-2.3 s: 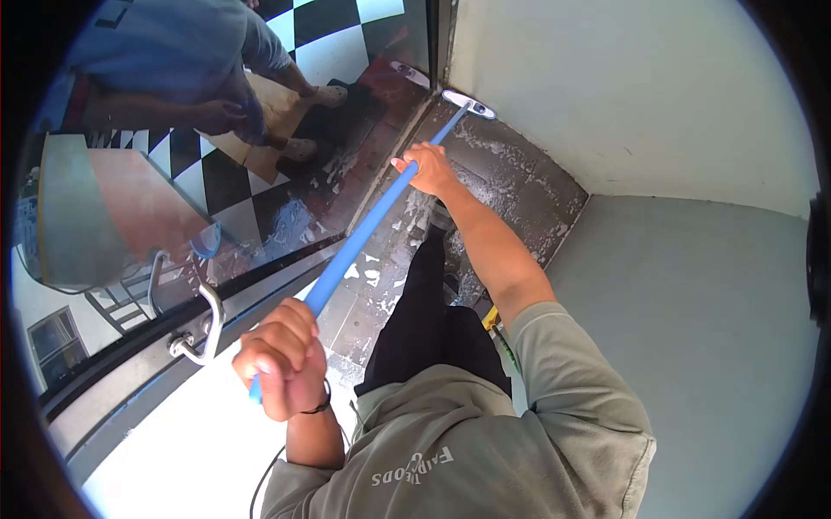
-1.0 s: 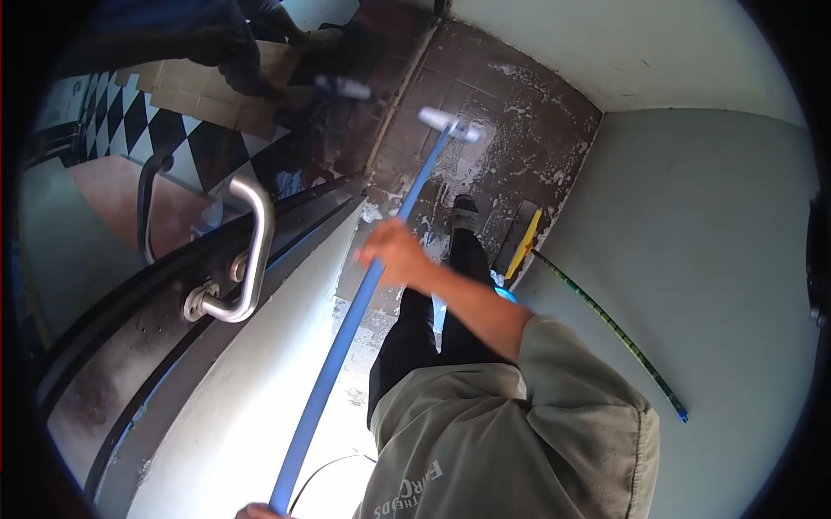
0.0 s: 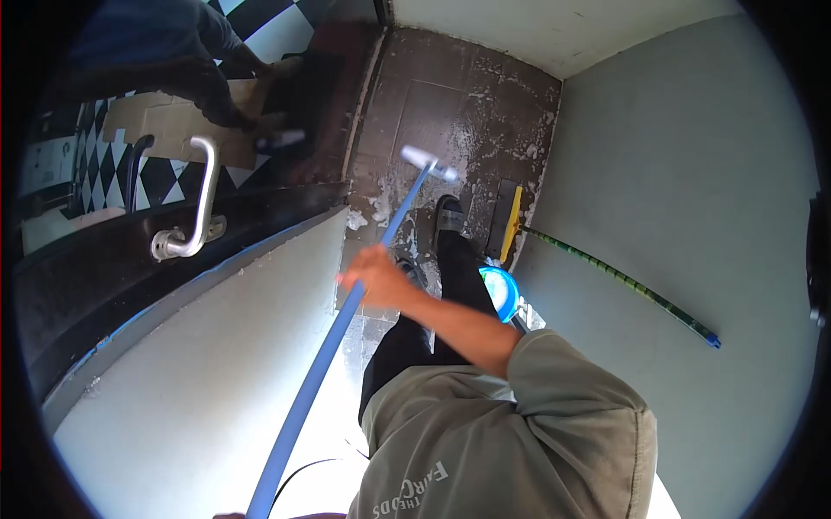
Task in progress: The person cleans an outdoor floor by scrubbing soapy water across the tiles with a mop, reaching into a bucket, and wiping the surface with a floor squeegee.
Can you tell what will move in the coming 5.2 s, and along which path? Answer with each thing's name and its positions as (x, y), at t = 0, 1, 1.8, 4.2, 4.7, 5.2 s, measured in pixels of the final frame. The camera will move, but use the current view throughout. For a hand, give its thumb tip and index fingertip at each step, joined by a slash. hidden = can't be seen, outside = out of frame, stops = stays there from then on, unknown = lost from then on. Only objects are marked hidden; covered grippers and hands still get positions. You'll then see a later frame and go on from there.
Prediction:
blue-handled scrub mop with white head: hidden (440, 297) (382, 513) hidden hidden (454, 192)
yellow floor squeegee with green handle: (610, 270) (610, 270) (575, 290) hidden hidden (529, 209)

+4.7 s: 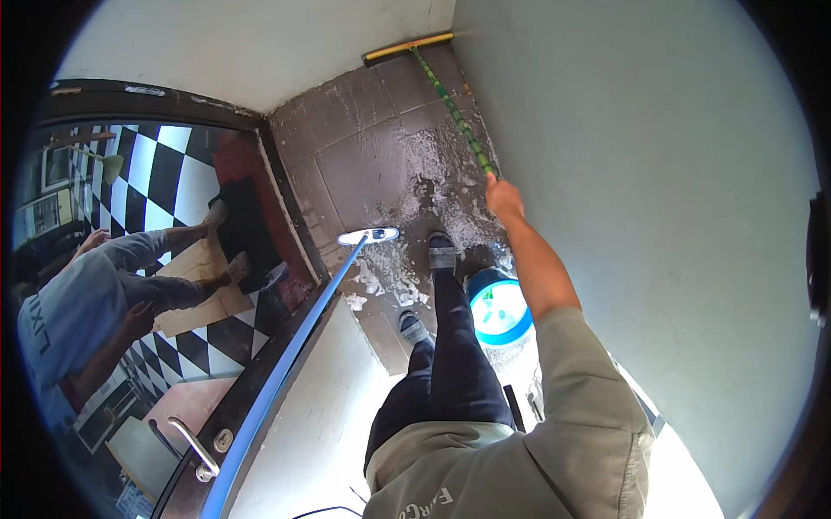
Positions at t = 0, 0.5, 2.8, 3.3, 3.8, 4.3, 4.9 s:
blue-handled scrub mop with white head: hidden (288, 412) (355, 308) (328, 344) (323, 341) (339, 142) (479, 108)
yellow floor squeegee with green handle: hidden (481, 227) (585, 239) stops

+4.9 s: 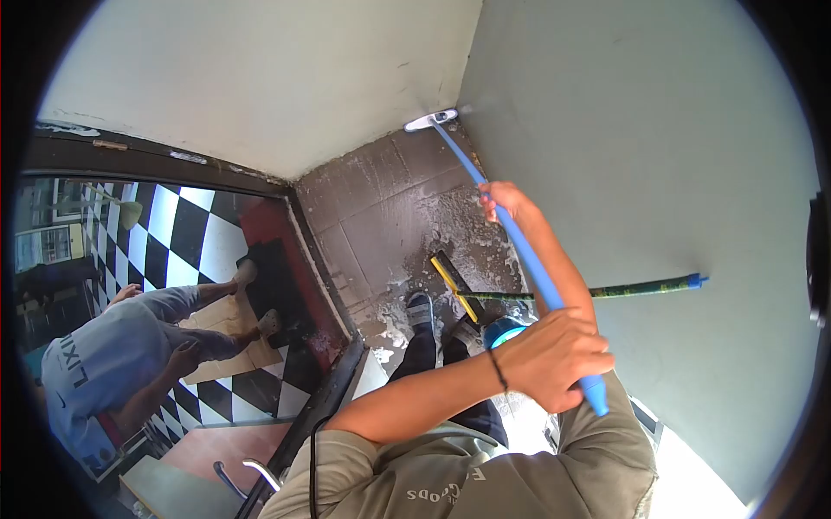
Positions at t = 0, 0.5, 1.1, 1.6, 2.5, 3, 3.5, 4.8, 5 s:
blue-handled scrub mop with white head: (506, 223) (553, 250) (578, 254) (581, 253) (556, 284) (572, 471) outside (594, 490) (600, 480)
left hand: (587, 396)/(588, 368) (631, 406)/(615, 370) (654, 395)/(636, 359) (665, 393)/(644, 357) (620, 445)/(605, 408) outside/(529, 513) outside (585, 500)/(581, 492) (587, 493)/(583, 486)
right hand: (479, 185)/(484, 191) (512, 206)/(516, 210) (526, 205)/(537, 215) (528, 205)/(538, 214) (509, 226)/(514, 232) (550, 397)/(538, 391) (544, 472)/(540, 470) (656, 450)/(669, 446) (656, 449)/(668, 447)

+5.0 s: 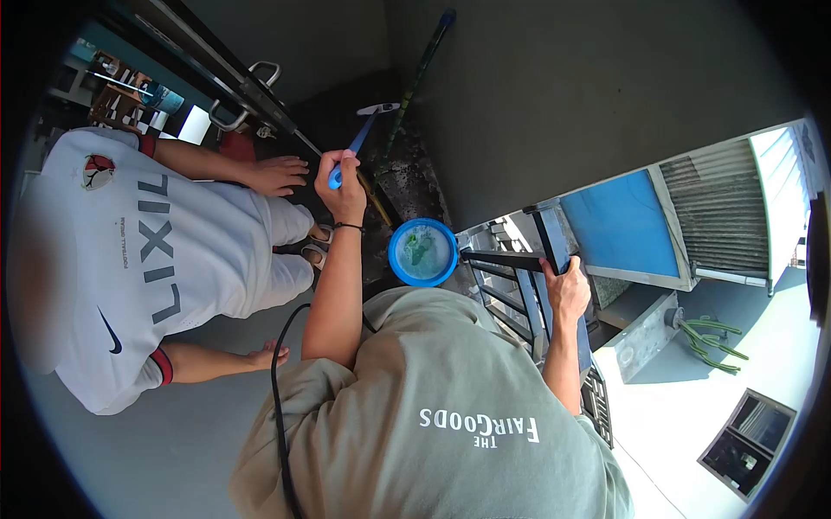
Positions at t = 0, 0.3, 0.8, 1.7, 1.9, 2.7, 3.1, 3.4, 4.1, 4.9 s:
blue-handled scrub mop with white head: (360, 136) (369, 131) (386, 149) (382, 145) (375, 145) (377, 153) (379, 151) (388, 150) (348, 134) (321, 107)
left hand: (348, 153)/(351, 158) (364, 152)/(364, 158) (376, 162)/(374, 164) (373, 162)/(371, 163) (365, 162)/(362, 162) (369, 178)/(366, 177) (373, 181)/(370, 179) (389, 180)/(384, 177) (371, 189)/(357, 186) (317, 140)/(306, 149)
right hand: (546, 262)/(571, 268) (545, 260)/(568, 267) (548, 265)/(567, 263) (545, 253)/(558, 239) (541, 249)/(550, 237) (550, 262)/(555, 251) (550, 259)/(554, 249) (553, 250)/(562, 249) (349, 155)/(352, 159) (317, 135)/(320, 137)

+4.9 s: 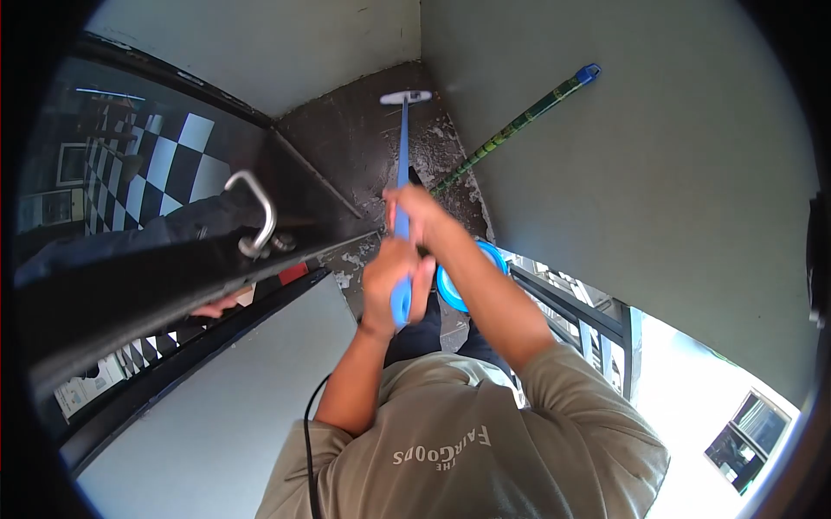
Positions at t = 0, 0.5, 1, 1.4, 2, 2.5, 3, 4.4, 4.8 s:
blue-handled scrub mop with white head: (404, 175) (404, 185) (440, 210) (432, 207) (313, 129) (272, 146) (262, 151) (221, 193) (231, 256)
left hand: (430, 264)/(416, 279) (257, 483)/(195, 413) unknown
right hand: (385, 196)/(393, 203) (394, 202)/(400, 209) (432, 227)/(436, 236) (423, 226)/(428, 236) (337, 122)/(338, 124) (297, 140)/(300, 140) (285, 148)/(285, 148) (244, 183)/(243, 185) (258, 235)/(256, 238)

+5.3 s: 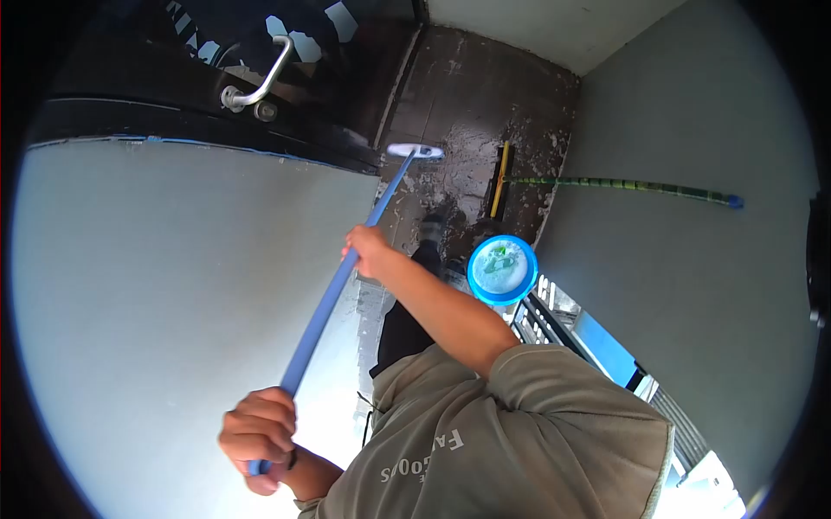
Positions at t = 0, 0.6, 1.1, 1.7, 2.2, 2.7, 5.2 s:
blue-handled scrub mop with white head: (353, 254) (344, 273) (333, 312) (339, 358) (332, 322) (347, 292) (432, 186)
left hand: (281, 474)/(279, 456) (298, 446)/(297, 444) (293, 495)/(290, 481) outside (268, 489)/(287, 491) (294, 487)/(298, 473) (351, 166)/(365, 198)
right hand: (350, 231)/(350, 230) (349, 247)/(349, 249) (342, 280)/(342, 279) (345, 324)/(345, 323) (338, 287)/(337, 287) (358, 244)/(358, 244) (611, 210)/(607, 200)

